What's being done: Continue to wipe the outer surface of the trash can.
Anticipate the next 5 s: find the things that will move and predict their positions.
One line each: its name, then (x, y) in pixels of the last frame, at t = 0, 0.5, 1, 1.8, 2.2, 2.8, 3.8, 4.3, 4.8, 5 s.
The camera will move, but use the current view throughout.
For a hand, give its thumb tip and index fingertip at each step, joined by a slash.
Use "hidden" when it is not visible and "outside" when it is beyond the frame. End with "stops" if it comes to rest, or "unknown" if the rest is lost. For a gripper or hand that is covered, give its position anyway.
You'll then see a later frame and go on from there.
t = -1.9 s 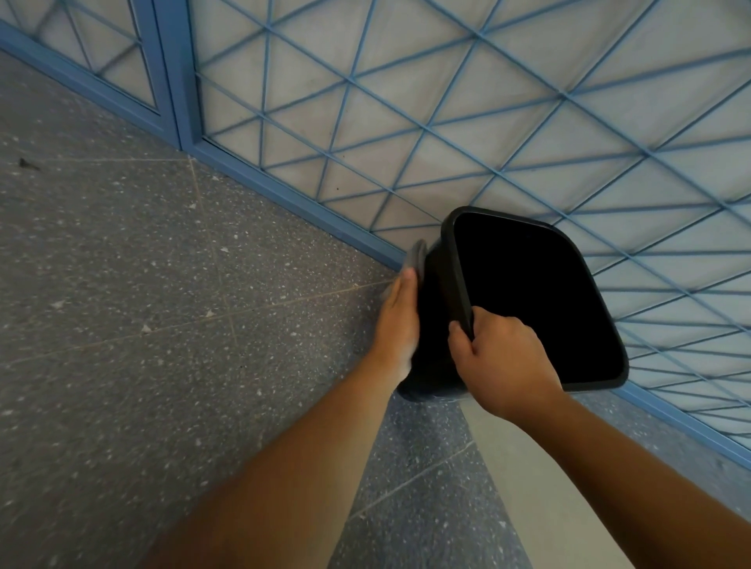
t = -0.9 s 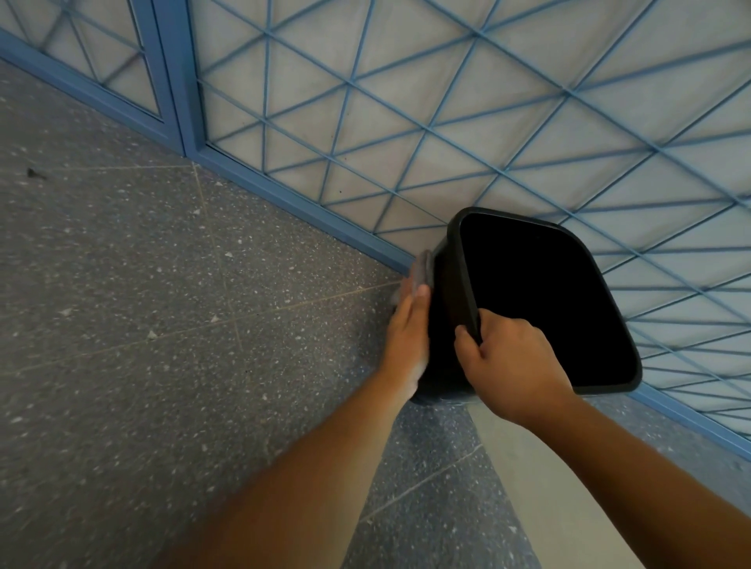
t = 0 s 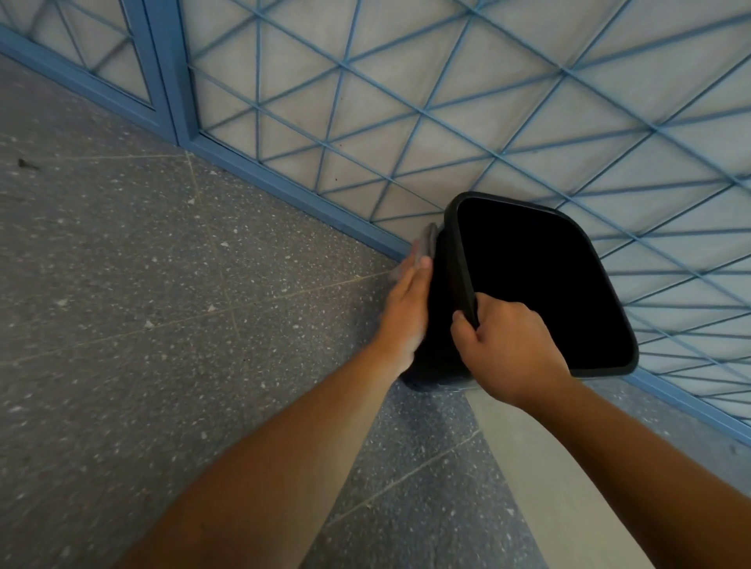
gray cleaning cloth: (421, 250) (378, 301) (406, 321) (400, 322) (408, 314) (407, 320) (420, 299) (420, 318) (428, 307) (410, 312)
left hand: (425, 260)/(433, 246) (375, 279)/(388, 287) (415, 325)/(406, 309) (410, 329)/(404, 308) (418, 321)/(407, 298) (416, 327)/(407, 303) (430, 305)/(427, 274) (424, 321)/(421, 290) (437, 310)/(434, 278) (412, 315)/(412, 301)

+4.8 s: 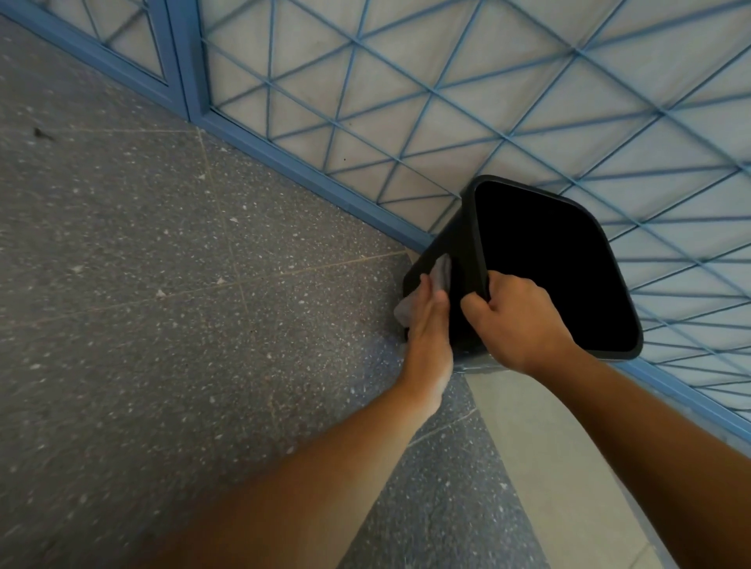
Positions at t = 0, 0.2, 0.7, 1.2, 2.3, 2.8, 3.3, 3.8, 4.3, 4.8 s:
gray cleaning cloth: (431, 284) (413, 290) (435, 282) (419, 289) (432, 297) (417, 304) (438, 303) (437, 316) (423, 245) (447, 265)
left hand: (440, 287)/(438, 257) (415, 293)/(415, 281) (443, 283)/(448, 253) (420, 294)/(424, 277) (450, 309)/(443, 276) (424, 312)/(424, 283) (463, 321)/(464, 280) (451, 338)/(443, 298) (419, 237)/(435, 248) (461, 281)/(465, 255)
right hand: (463, 293)/(477, 313) (462, 294)/(480, 315) (464, 294)/(479, 313) (462, 294)/(477, 314) (466, 295)/(480, 315) (465, 294)/(480, 316) (467, 278)/(478, 313) (467, 277)/(476, 315) (466, 284)/(483, 315) (487, 268)/(484, 313)

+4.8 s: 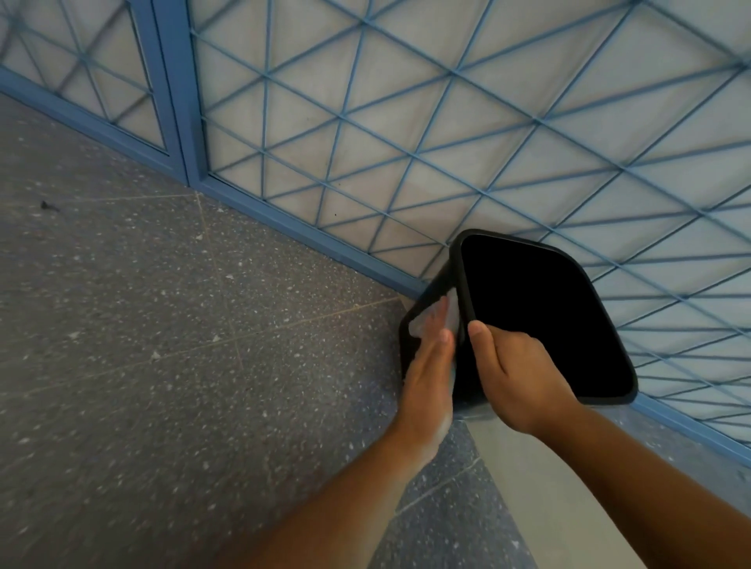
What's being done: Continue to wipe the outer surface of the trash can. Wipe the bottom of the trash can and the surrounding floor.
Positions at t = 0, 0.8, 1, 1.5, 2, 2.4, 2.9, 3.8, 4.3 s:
black plastic trash can: (518, 324) (515, 340) (521, 347) (552, 371) (540, 361) (532, 362) (529, 349) stops
gray cleaning cloth: (438, 316) (374, 330) (377, 329) (356, 321) (355, 338) (370, 325) (430, 302) (417, 317) (424, 324)
left hand: (452, 332)/(455, 304) (349, 279)/(389, 294) (372, 290)/(394, 295) (338, 283)/(365, 284) (349, 310)/(364, 314) (366, 299)/(375, 305) (434, 314)/(438, 301) (427, 326)/(444, 319) (437, 335)/(442, 323)
right hand: (475, 321)/(476, 363) (556, 406)/(547, 379) (559, 409)/(565, 399) (473, 341)/(505, 364) (489, 355)/(491, 366) (490, 418)/(498, 422) (454, 350)/(465, 367) (468, 364)/(480, 384) (471, 364)/(483, 387)

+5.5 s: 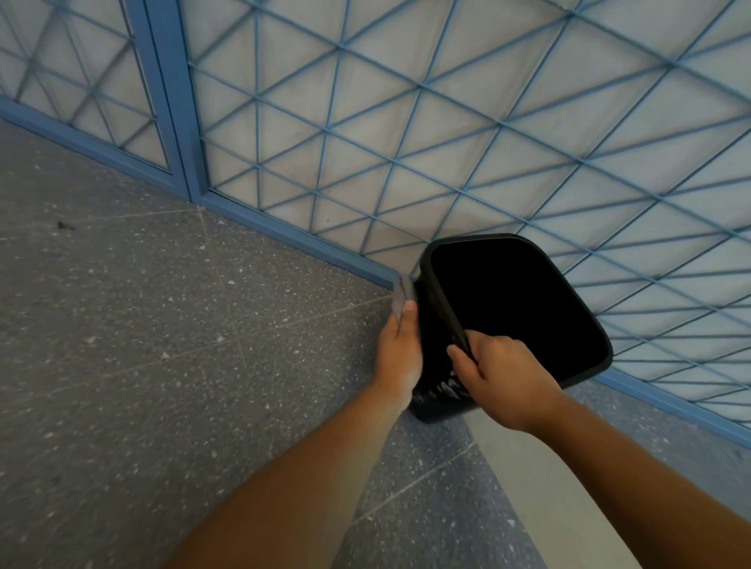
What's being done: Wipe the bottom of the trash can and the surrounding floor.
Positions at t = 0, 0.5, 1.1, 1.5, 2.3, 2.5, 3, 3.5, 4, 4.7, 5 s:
gray cleaning cloth: (402, 297) (404, 317) (405, 314) (410, 286) (403, 303) (404, 302) (390, 315) (388, 323) (395, 318) (391, 312) (391, 312)
left hand: (409, 303)/(412, 288) (413, 321)/(416, 306) (411, 318)/(425, 311) (416, 296)/(417, 277) (412, 310)/(419, 304) (409, 309)/(418, 305) (396, 313)/(402, 315) (397, 323)/(397, 316) (404, 319)/(405, 319) (398, 313)/(405, 310) (400, 316)/(409, 313)

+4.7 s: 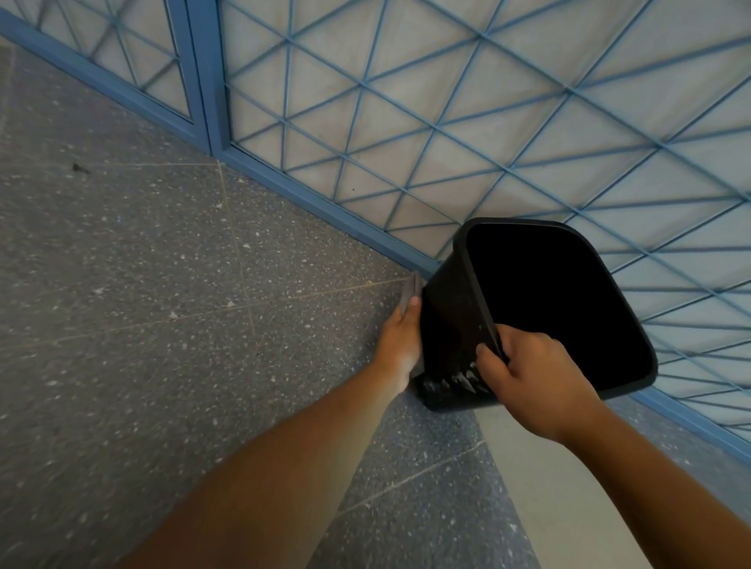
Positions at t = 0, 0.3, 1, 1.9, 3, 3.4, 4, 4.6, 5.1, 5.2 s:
gray cleaning cloth: (412, 296) (412, 296) (425, 287) (420, 289) (403, 302) (426, 275) (419, 282) (426, 284) (418, 283) (434, 271)
left hand: (420, 298)/(426, 295) (422, 301)/(430, 299) (433, 297)/(438, 292) (427, 299)/(428, 290) (412, 302)/(415, 298) (431, 285)/(436, 269) (423, 289)/(429, 272) (427, 297)/(437, 290) (424, 285)/(433, 275) (438, 285)/(445, 275)

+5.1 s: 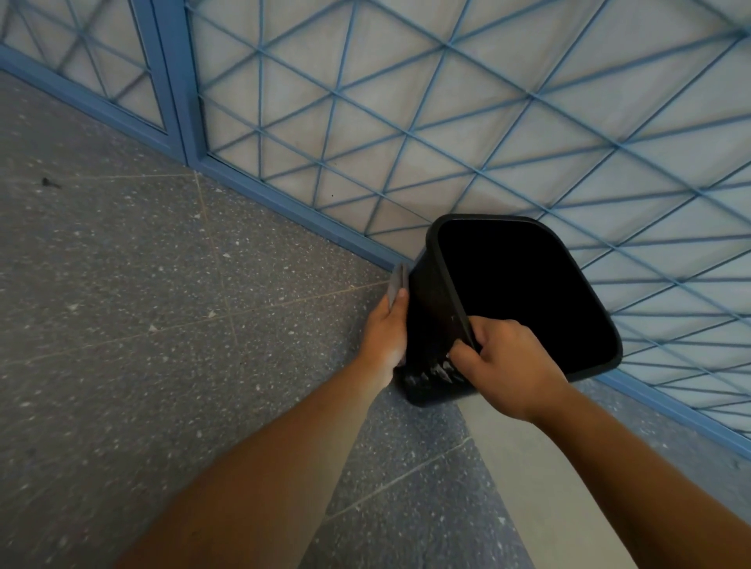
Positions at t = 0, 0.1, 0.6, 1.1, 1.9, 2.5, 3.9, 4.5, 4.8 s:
gray cleaning cloth: (398, 285) (413, 273) (395, 301) (412, 284) (403, 338) (419, 369) (417, 377) (420, 353) (419, 352)
left hand: (403, 287)/(412, 277) (417, 286)/(424, 276) (403, 303)/(412, 297) (420, 297)/(421, 284) (413, 343)/(409, 332) (410, 361)/(413, 359) (414, 372)/(404, 358) (419, 356)/(415, 344) (416, 356)/(412, 342)

